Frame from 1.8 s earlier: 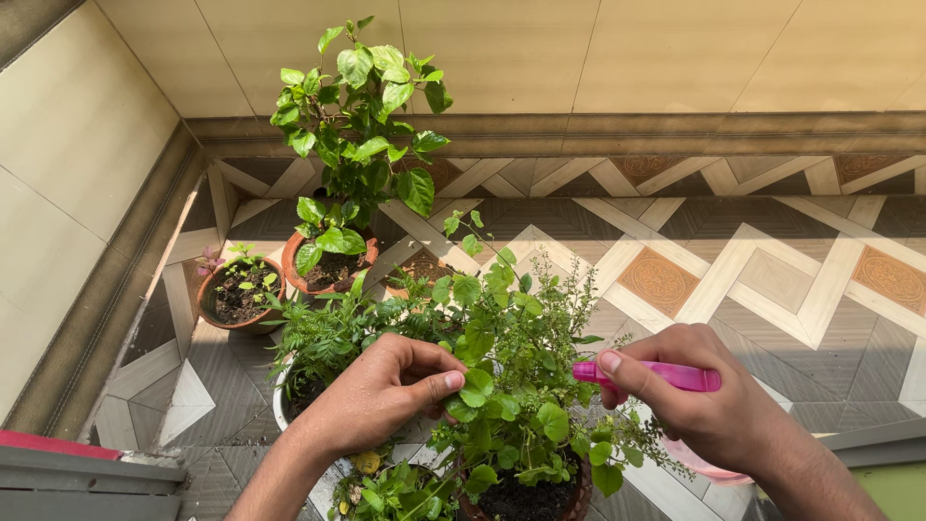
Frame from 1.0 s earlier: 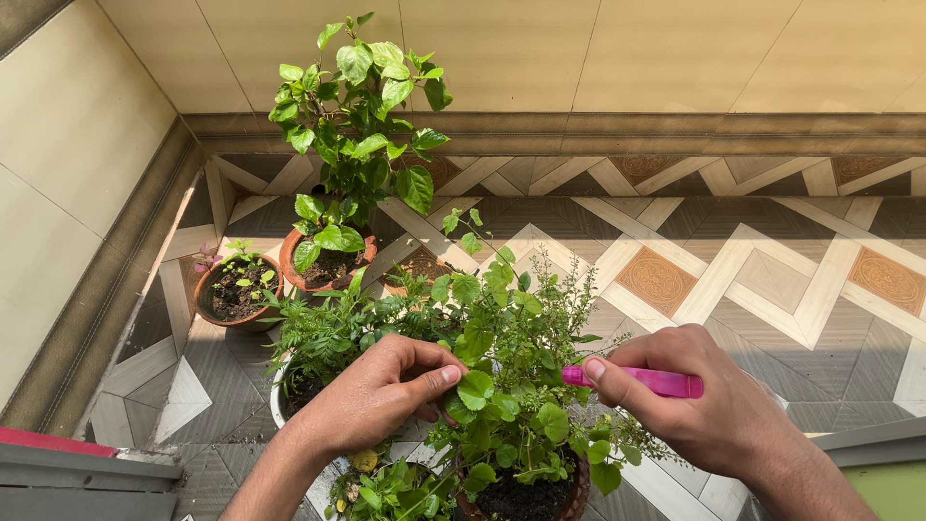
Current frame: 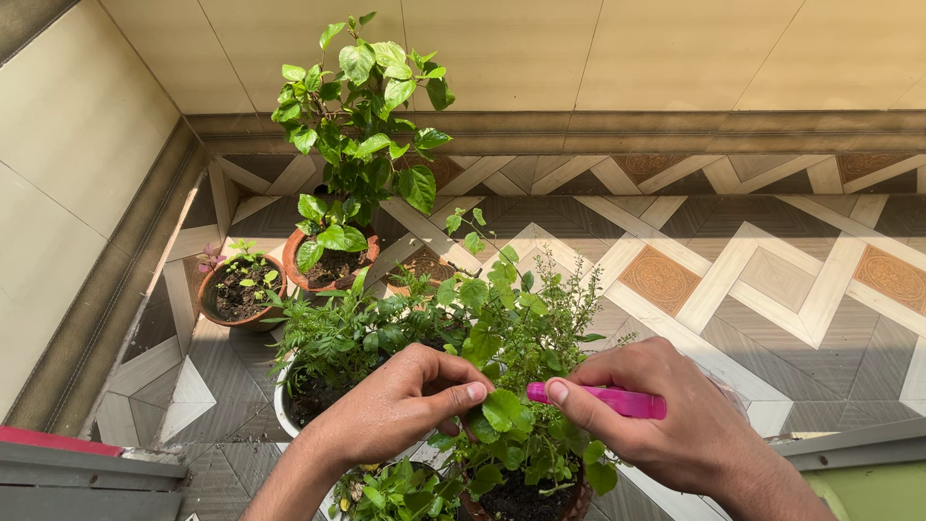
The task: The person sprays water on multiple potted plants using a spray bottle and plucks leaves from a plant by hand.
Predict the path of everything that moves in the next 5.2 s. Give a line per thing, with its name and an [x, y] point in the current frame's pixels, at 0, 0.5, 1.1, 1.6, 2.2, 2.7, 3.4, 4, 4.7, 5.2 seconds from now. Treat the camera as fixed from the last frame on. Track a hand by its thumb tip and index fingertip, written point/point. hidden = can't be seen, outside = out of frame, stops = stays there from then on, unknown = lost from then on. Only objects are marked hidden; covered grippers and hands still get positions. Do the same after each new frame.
pink spray bottle: [625, 404] [699, 373] [761, 375] [762, 369] [710, 385] [703, 392] [678, 406] [635, 435] [614, 435] [607, 441]
left hand: [483, 392]/[489, 413] [434, 375]/[430, 383] [468, 369]/[471, 394] [520, 484]/[498, 407] [495, 450]/[485, 414] [499, 457]/[497, 417] [501, 453]/[503, 417] [491, 473]/[486, 437] [486, 475]/[485, 445] [486, 475]/[491, 448]
right hand: [545, 397]/[567, 408] [630, 352]/[624, 380] [693, 371]/[702, 399] [698, 352]/[681, 366] [638, 376]/[645, 388] [629, 389]/[639, 399] [594, 402]/[616, 406] [570, 452]/[596, 430] [555, 448]/[580, 428] [557, 463]/[590, 443]

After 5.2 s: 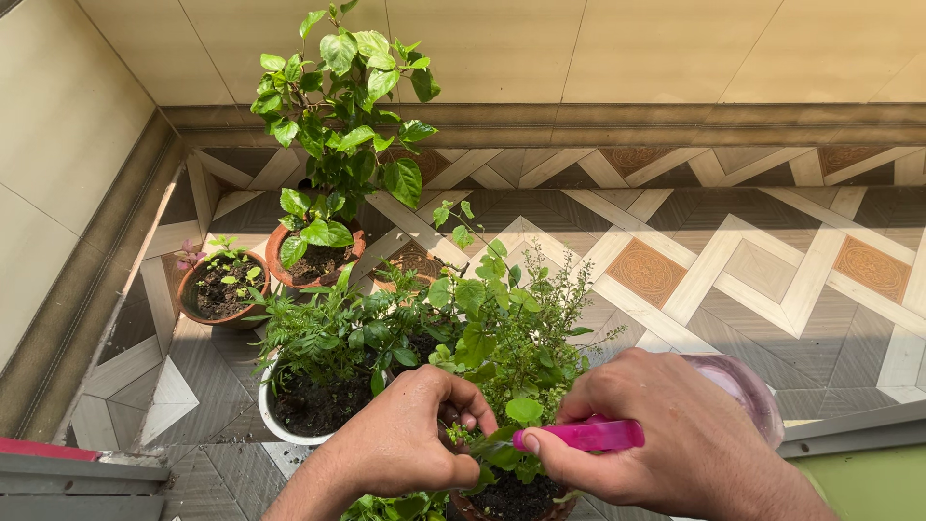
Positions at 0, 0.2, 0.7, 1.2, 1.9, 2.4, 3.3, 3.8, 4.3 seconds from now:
pink spray bottle: [596, 436] [623, 421] [710, 376] [615, 438] [648, 397] [709, 375] [675, 389] [636, 391] [643, 386]
left hand: [474, 473]/[480, 444] [478, 455]/[476, 447] [453, 341]/[462, 371] [464, 412]/[467, 383] [471, 387]/[456, 372] [602, 502]/[590, 395] [429, 389]/[434, 360] [401, 389]/[402, 369] [396, 393]/[394, 367]
right hand: [547, 460]/[579, 438] [556, 432]/[581, 415] [651, 364]/[638, 368] [531, 435]/[553, 428] [581, 385]/[570, 404] [680, 315]/[640, 334] [615, 377]/[604, 380] [575, 388]/[585, 410] [570, 377]/[606, 416]

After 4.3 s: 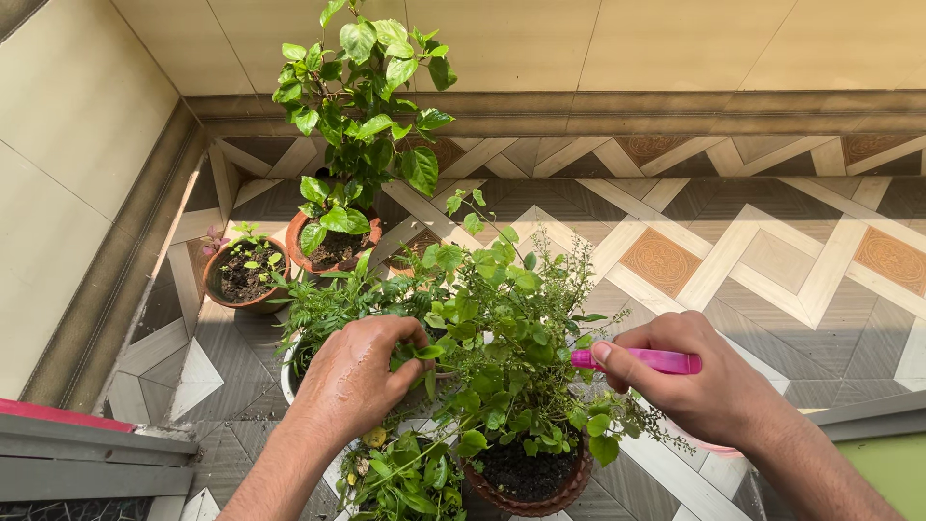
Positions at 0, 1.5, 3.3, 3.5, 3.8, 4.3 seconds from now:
pink spray bottle: [658, 362] [689, 345] [726, 341] [716, 341] [721, 350] [666, 365]
left hand: [420, 367]/[418, 343] [444, 355]/[431, 343] [596, 428]/[608, 404] [701, 516]/[724, 491] [580, 444]/[580, 430] [471, 384]/[471, 380]
right hand: [586, 352]/[622, 392] [614, 364]/[624, 327] [700, 274]/[666, 322] [693, 273]/[659, 320] [690, 280]/[660, 329] [610, 348]/[615, 379]

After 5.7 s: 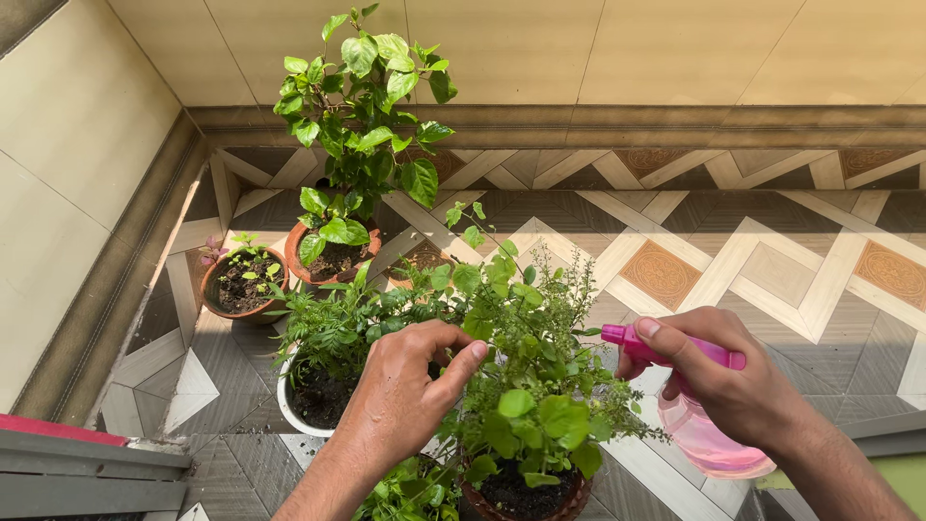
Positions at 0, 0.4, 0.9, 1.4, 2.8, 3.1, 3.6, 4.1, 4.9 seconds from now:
pink spray bottle: [702, 362] [672, 373] [653, 381] [654, 379] [710, 376] [688, 356] [697, 351] [698, 350] [670, 370]
left hand: [480, 350]/[468, 354] [541, 403]/[521, 366] [486, 449]/[476, 436] [464, 425]/[457, 406] [493, 509]/[521, 350] outside/[518, 352] [481, 434]/[468, 365] [484, 405]/[467, 375] [523, 503]/[539, 515]
right hand: [641, 331]/[627, 364] [620, 359]/[630, 397] [610, 390]/[618, 396] [604, 377]/[619, 394] [658, 327]/[649, 361] [627, 346]/[642, 380] [642, 350]/[670, 387] [638, 337]/[666, 387] [611, 361]/[638, 400]

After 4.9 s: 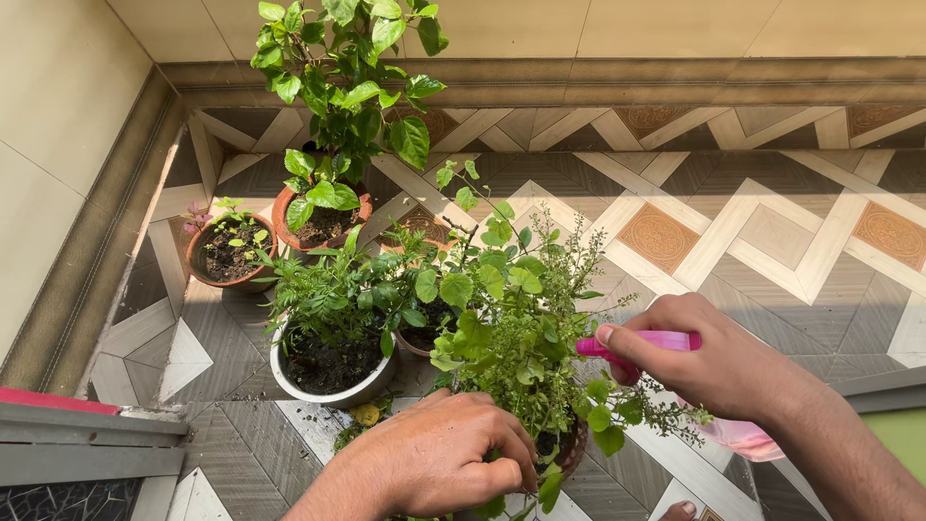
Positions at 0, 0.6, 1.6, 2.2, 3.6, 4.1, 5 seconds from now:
pink spray bottle: [661, 343] [663, 332] [694, 326] [679, 335] [647, 353] [641, 340] [667, 325]
left hand: [508, 480]/[524, 490] [509, 474]/[523, 472] [442, 341]/[420, 300] [496, 356]/[468, 312] [441, 373]/[418, 352] [430, 411]/[410, 373] [410, 373]/[400, 355]
right hand: [600, 334]/[627, 373] [610, 326]/[629, 350] [631, 307]/[641, 357] [620, 320]/[625, 359] [594, 355]/[617, 376] [603, 348]/[622, 362] [610, 312]/[635, 362]

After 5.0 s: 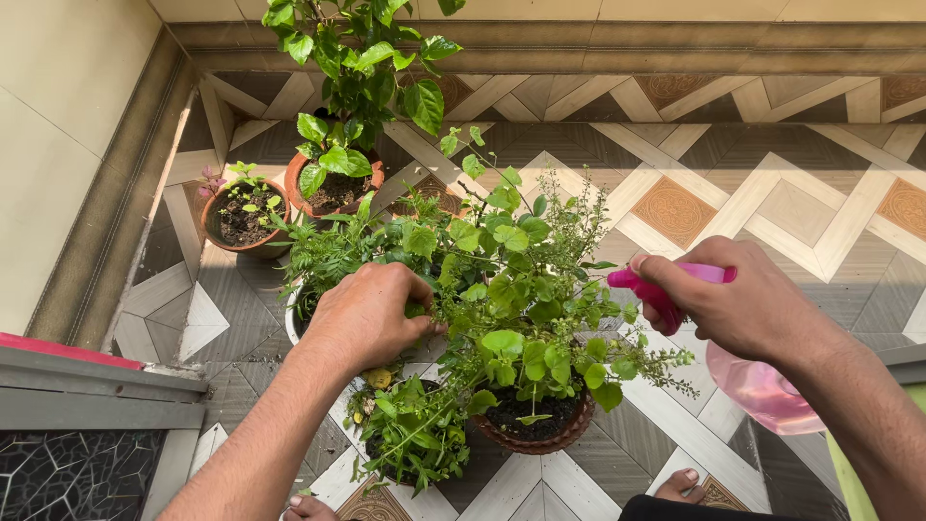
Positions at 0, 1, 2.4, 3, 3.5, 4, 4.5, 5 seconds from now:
pink spray bottle: [694, 279] [720, 291] [706, 282] [670, 307] [664, 295] [666, 301] [674, 297] [709, 297]
left hand: [433, 328]/[422, 312] [451, 323]/[434, 314] [594, 393]/[585, 348] [503, 432]/[510, 414] [510, 437]/[513, 418] [511, 430]/[514, 411] [515, 416]/[518, 398] [406, 254]/[395, 251]
right hand: [635, 267]/[659, 318] [658, 276]/[672, 314] [650, 266]/[657, 302] [638, 312]/[643, 323] [623, 288]/[661, 312] [632, 291]/[677, 313] [628, 288]/[650, 325] [662, 244]/[655, 293]

